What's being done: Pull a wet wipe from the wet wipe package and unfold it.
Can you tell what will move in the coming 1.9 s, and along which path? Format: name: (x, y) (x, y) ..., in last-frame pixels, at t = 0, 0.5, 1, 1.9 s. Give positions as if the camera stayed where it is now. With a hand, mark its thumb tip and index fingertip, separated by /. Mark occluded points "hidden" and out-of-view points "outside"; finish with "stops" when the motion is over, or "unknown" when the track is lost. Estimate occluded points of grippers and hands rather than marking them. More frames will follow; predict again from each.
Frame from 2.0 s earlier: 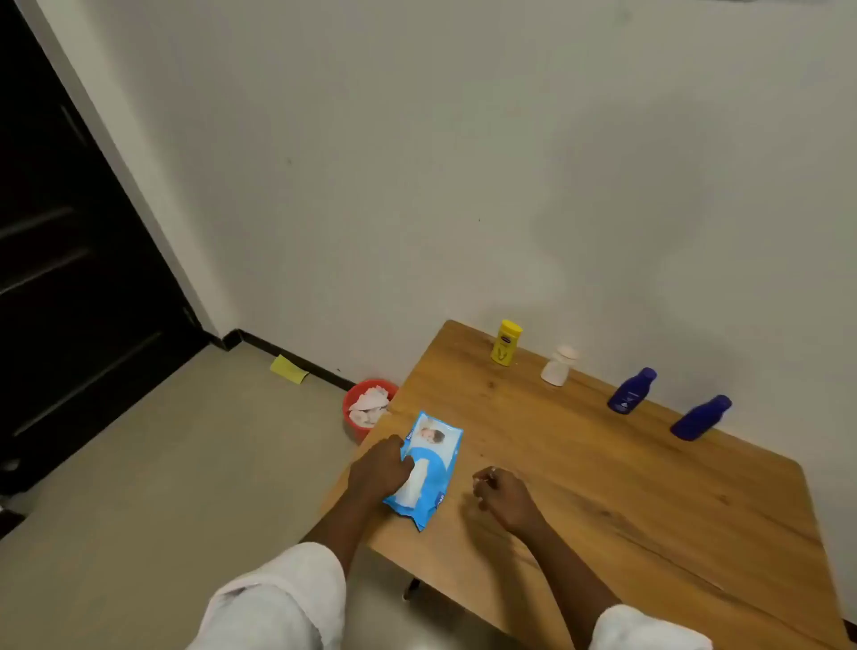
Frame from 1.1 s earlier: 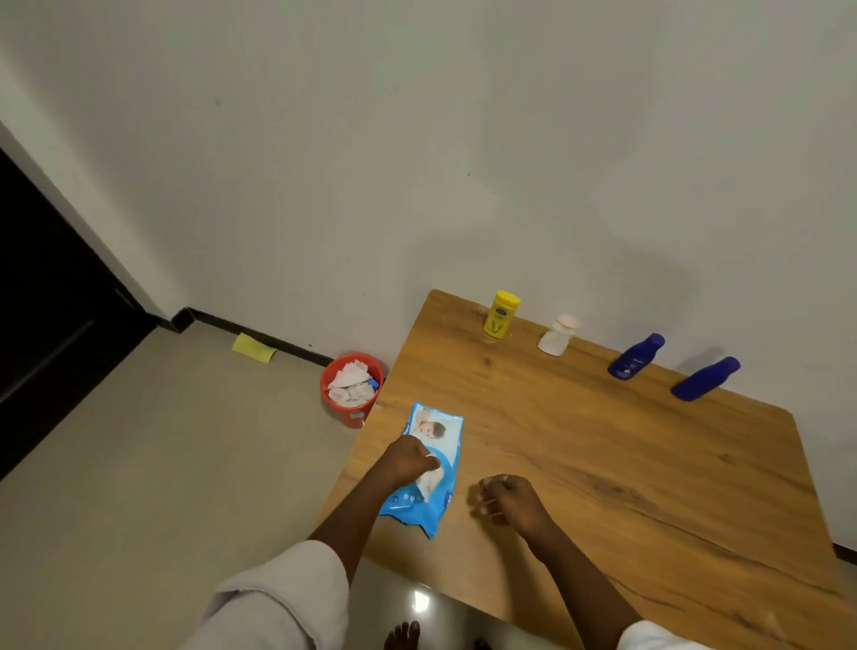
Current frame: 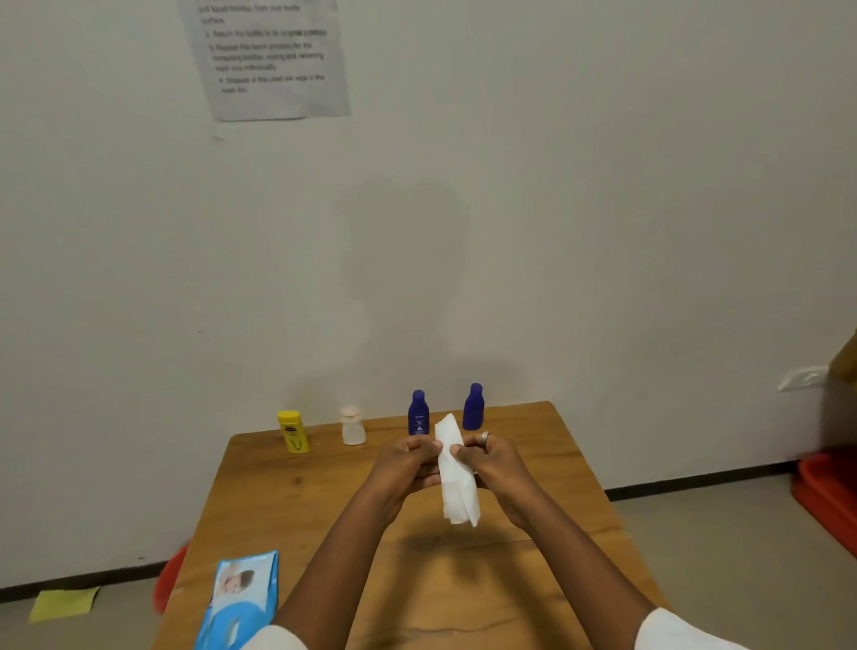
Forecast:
white wet wipe: (457, 472) (468, 456) (458, 424) (433, 430)
left hand: (440, 445)/(443, 445) (456, 430)/(446, 412) (437, 394)/(432, 368) (430, 395)/(427, 394)
right hand: (453, 448)/(452, 444) (465, 428)/(468, 423) (472, 386)/(461, 392) (464, 402)/(453, 414)

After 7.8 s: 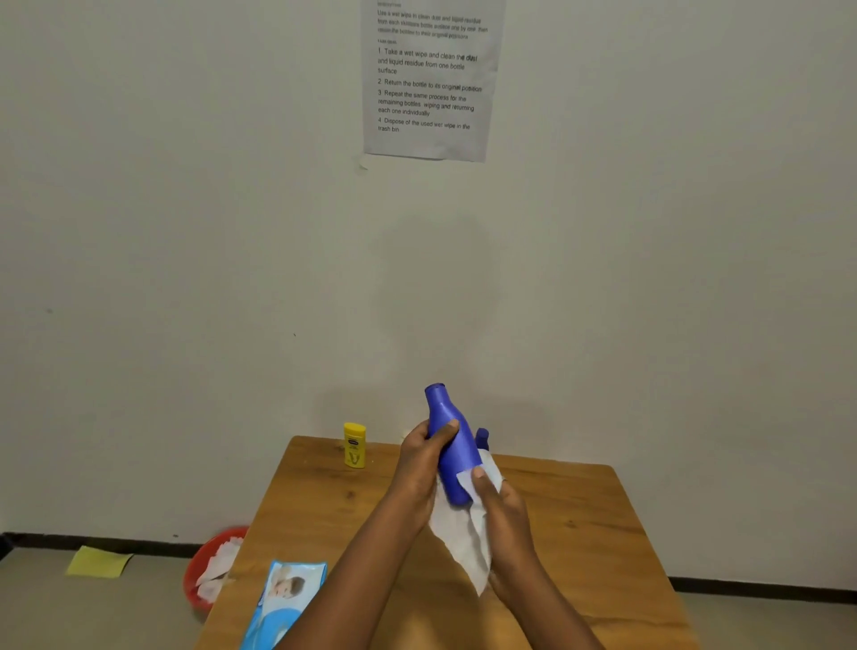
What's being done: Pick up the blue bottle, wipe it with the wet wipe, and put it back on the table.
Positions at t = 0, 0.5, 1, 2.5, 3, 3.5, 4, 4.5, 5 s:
white wet wipe: hidden (507, 485) (442, 449) (499, 519) (539, 398) (498, 433) (590, 520) (592, 493) (560, 470)
plain blue bottle: (453, 445) (439, 443) (435, 408) (495, 439) (500, 442) (508, 458) (525, 489) (569, 465) (549, 443)
left hand: (458, 426)/(456, 426) (422, 409)/(441, 416) (426, 418)/(457, 426) (521, 437)/(509, 414) (522, 455)/(508, 430) (520, 458)/(530, 439) (538, 477)/(531, 462) (567, 470)/(570, 445) (546, 449)/(543, 437)

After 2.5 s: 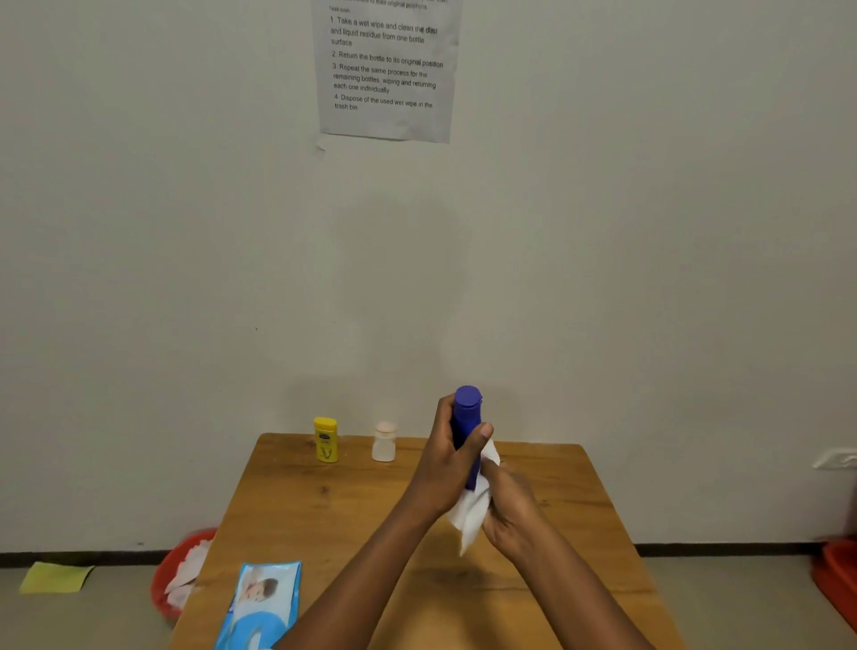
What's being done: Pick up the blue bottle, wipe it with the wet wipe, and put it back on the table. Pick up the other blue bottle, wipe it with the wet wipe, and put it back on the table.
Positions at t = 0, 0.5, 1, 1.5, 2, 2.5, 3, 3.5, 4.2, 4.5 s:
white wet wipe: (473, 507) (509, 385) (470, 421) (562, 501) (563, 473) (532, 452) (529, 460) (542, 467) (563, 491) (516, 424)
plain blue bottle: (466, 429) (472, 430) (480, 446) (498, 475) (541, 447) (522, 425) (518, 436) stops
left hand: (492, 426)/(480, 402) (494, 442)/(479, 418) (493, 446)/(501, 426) (510, 462)/(504, 448) (539, 453)/(542, 428) (518, 432)/(516, 421) (513, 445)/(511, 433) (474, 466)/(469, 466) (463, 421)/(462, 431) (441, 401)/(459, 408)
right hand: (472, 459)/(463, 458) (509, 393)/(498, 402) (494, 431)/(483, 391) (562, 471)/(553, 460) (546, 453)/(548, 448) (530, 427)/(532, 424) (527, 439)/(529, 439) (542, 455)/(545, 451) (573, 473)/(565, 477) (530, 399)/(517, 402)

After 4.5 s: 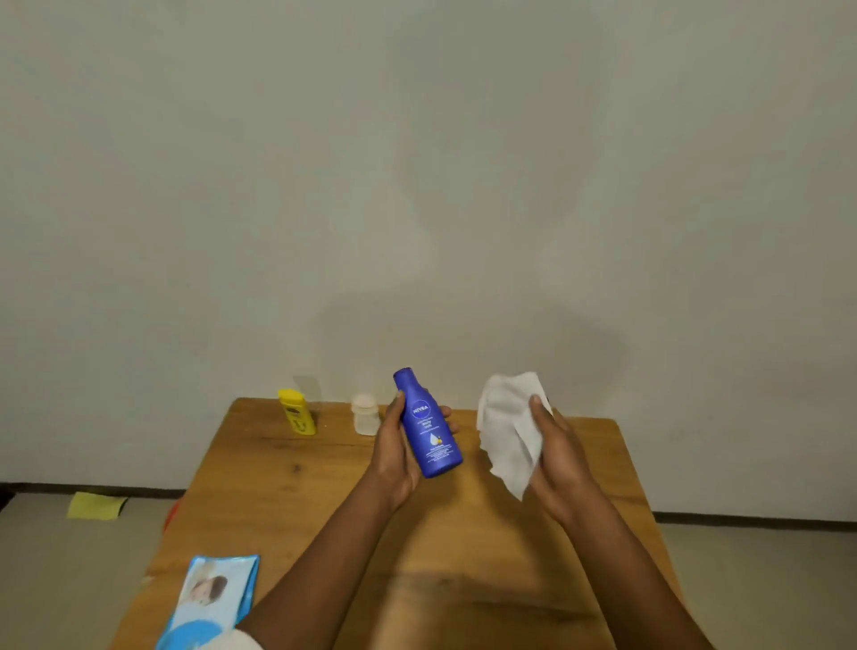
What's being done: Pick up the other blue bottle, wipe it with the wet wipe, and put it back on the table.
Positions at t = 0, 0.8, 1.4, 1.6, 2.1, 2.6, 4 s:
white wet wipe: (510, 429) (216, 438) (232, 489) (327, 489) (407, 516) (304, 421) (398, 542)
blue Nivea bottle: (427, 425) (351, 420) (261, 415) (306, 435) (305, 430) (325, 389) (358, 418)
left hand: (408, 393)/(434, 401) (218, 423)/(310, 415) (223, 440)/(285, 446) (265, 434)/(321, 430) (283, 419)/(318, 398) (278, 389)/(359, 391) (383, 428)/(375, 393)
right hand: (532, 397)/(516, 395) (180, 557)/(227, 441) (235, 573)/(235, 483) (304, 512)/(329, 451) (434, 487)/(418, 479) (272, 501)/(293, 410) (391, 486)/(394, 482)

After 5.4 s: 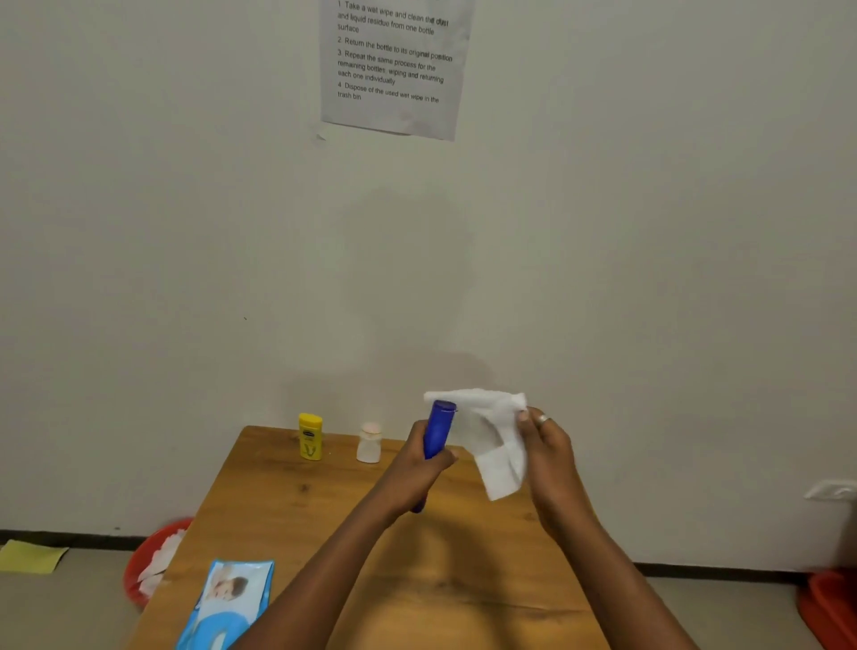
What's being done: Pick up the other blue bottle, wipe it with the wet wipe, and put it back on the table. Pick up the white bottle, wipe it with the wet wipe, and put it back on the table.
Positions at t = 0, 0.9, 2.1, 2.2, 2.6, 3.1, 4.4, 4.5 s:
white wet wipe: (490, 432) (489, 493) (469, 472) (471, 472) (479, 516) (477, 519) (290, 425) (297, 441)
blue Nivea bottle: (437, 440) (458, 454) (443, 439) stops
white bottle: (370, 444) (370, 444) (370, 444) (370, 444) (369, 440) (381, 451) (289, 423) (277, 419)
left hand: (455, 448)/(449, 434) (460, 453)/(455, 433) (430, 451)/(423, 433) (417, 452)/(410, 453) (390, 450)/(355, 426) (388, 429)/(387, 433) (265, 418)/(330, 421) (247, 411)/(320, 421)
right hand: (524, 412)/(502, 412) (461, 459)/(469, 453) (457, 446)/(460, 454) (463, 448)/(464, 457) (481, 486)/(478, 488) (481, 489)/(478, 495) (265, 503)/(287, 426) (264, 539)/(279, 453)

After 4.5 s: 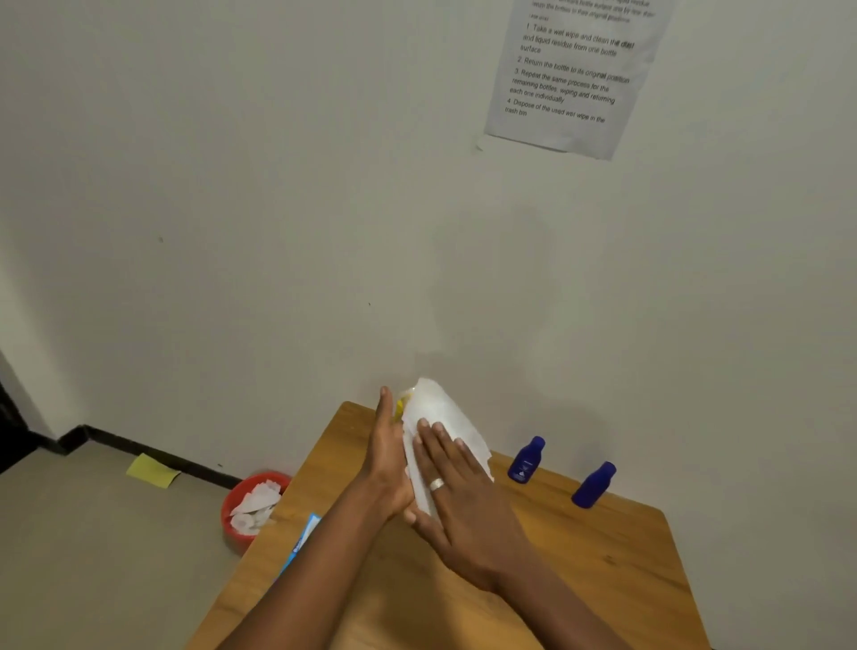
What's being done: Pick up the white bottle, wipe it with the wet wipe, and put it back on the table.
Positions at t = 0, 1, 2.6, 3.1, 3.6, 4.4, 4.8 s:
white wet wipe: (439, 422) (513, 460) (496, 439) (504, 519) (530, 517) (517, 420) (547, 488)
white bottle: (410, 399) (443, 448) (469, 411) (517, 421) (510, 423) (499, 434) (495, 439)
left hand: (391, 386)/(445, 409) (457, 415)/(447, 426) (479, 401)/(503, 412) (549, 435)/(521, 389) (538, 442)/(515, 392) (545, 450)/(537, 430) (526, 441)/(498, 411)
right hand: (404, 503)/(421, 429) (537, 451)/(526, 439) (473, 501)/(489, 439) (523, 471)/(513, 468) (557, 474)/(552, 481) (530, 429)/(529, 396) (581, 446)/(563, 450)

